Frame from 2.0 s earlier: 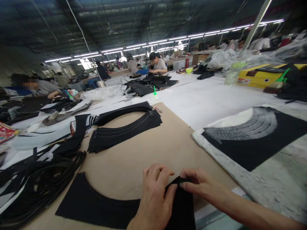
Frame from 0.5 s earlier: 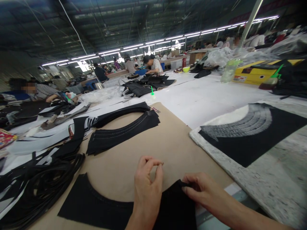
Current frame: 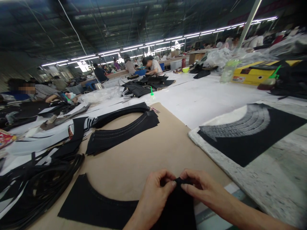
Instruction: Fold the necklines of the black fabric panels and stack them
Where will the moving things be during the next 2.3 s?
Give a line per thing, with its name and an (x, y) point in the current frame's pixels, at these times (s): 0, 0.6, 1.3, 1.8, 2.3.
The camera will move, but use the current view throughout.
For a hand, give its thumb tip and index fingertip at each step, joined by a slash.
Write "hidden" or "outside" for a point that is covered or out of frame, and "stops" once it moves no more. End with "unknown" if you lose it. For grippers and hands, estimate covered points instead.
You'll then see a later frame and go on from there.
left hand: (175, 184)/(177, 186) (180, 184)/(177, 187) (179, 180)/(178, 186) (177, 176)/(177, 184) (176, 180)/(174, 188)

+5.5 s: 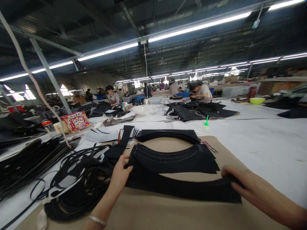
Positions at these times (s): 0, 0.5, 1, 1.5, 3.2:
black fabric neckline panel: (177, 189) (163, 165) (174, 161) stops
left hand: (132, 165)/(131, 158) (144, 169)/(146, 164) (190, 194)/(194, 187) outside unknown

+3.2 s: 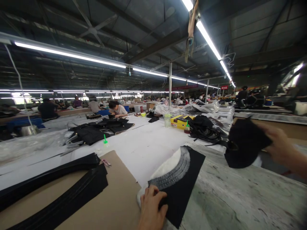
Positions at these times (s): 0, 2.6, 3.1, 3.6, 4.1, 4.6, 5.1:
black fabric neckline panel: (246, 143) outside stops

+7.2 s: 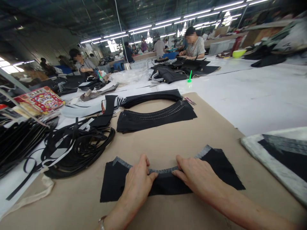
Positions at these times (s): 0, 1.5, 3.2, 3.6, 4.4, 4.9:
narrow black strip: (165, 175) (173, 175) (175, 173) (174, 174) (162, 176) (163, 176)
left hand: (153, 174)/(149, 167) (162, 183)/(181, 171) (172, 181)/(182, 172) (178, 187)/(184, 172) (140, 175)/(141, 167) (135, 175)/(138, 174)
right hand: (177, 172)/(180, 169) (198, 161)/(203, 163) (208, 150)/(212, 153) (205, 154)/(203, 158) (189, 181)/(170, 177) (189, 181)/(170, 177)

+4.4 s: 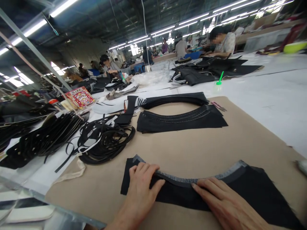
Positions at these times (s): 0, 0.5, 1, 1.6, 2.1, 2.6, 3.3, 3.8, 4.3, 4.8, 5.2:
narrow black strip: (185, 185) (186, 185) (187, 184) (200, 184) (201, 184) (202, 185) (202, 184) (201, 184) (193, 184) (190, 184) (189, 184)
left hand: (160, 177)/(161, 170) (154, 176)/(157, 177) (154, 174)/(156, 174) (155, 174)/(154, 173) (152, 172)/(152, 175) (153, 169)/(151, 172) (148, 168)/(148, 169) (146, 167)/(146, 169) (145, 166)/(144, 163) (138, 162)/(139, 162) (138, 162)/(138, 162)
right hand: (219, 200)/(194, 189) (219, 199)/(194, 189) (219, 202)/(194, 189) (194, 199)/(172, 187) (186, 196)/(169, 184) (186, 196)/(169, 183) (183, 194)/(165, 181) (184, 194)/(166, 182) (168, 190)/(153, 174) (164, 188)/(153, 174) (163, 187)/(152, 175)

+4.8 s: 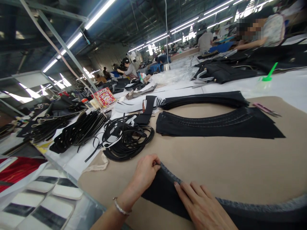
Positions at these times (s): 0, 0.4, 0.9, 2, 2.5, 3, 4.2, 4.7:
black fabric neckline panel: (235, 217) (235, 217) (235, 217) (234, 216) (229, 214) (227, 215) (219, 215) (216, 210)
narrow black strip: (228, 209) (227, 209) (228, 210) (230, 209) (224, 208) (223, 209) (216, 206) (214, 203)
left hand: (158, 167)/(160, 167) (158, 167)/(159, 167) (159, 165)/(159, 166) (155, 165)/(165, 159) (157, 166)/(160, 167) (156, 166)/(160, 167) (153, 168)/(159, 169) (146, 168)/(154, 169)
right hand: (191, 204)/(178, 186) (189, 203)/(176, 186) (189, 202)/(176, 185) (178, 183)/(172, 171) (168, 175)/(166, 172) (167, 175)/(163, 172) (171, 181)/(160, 172) (172, 184)/(159, 170)

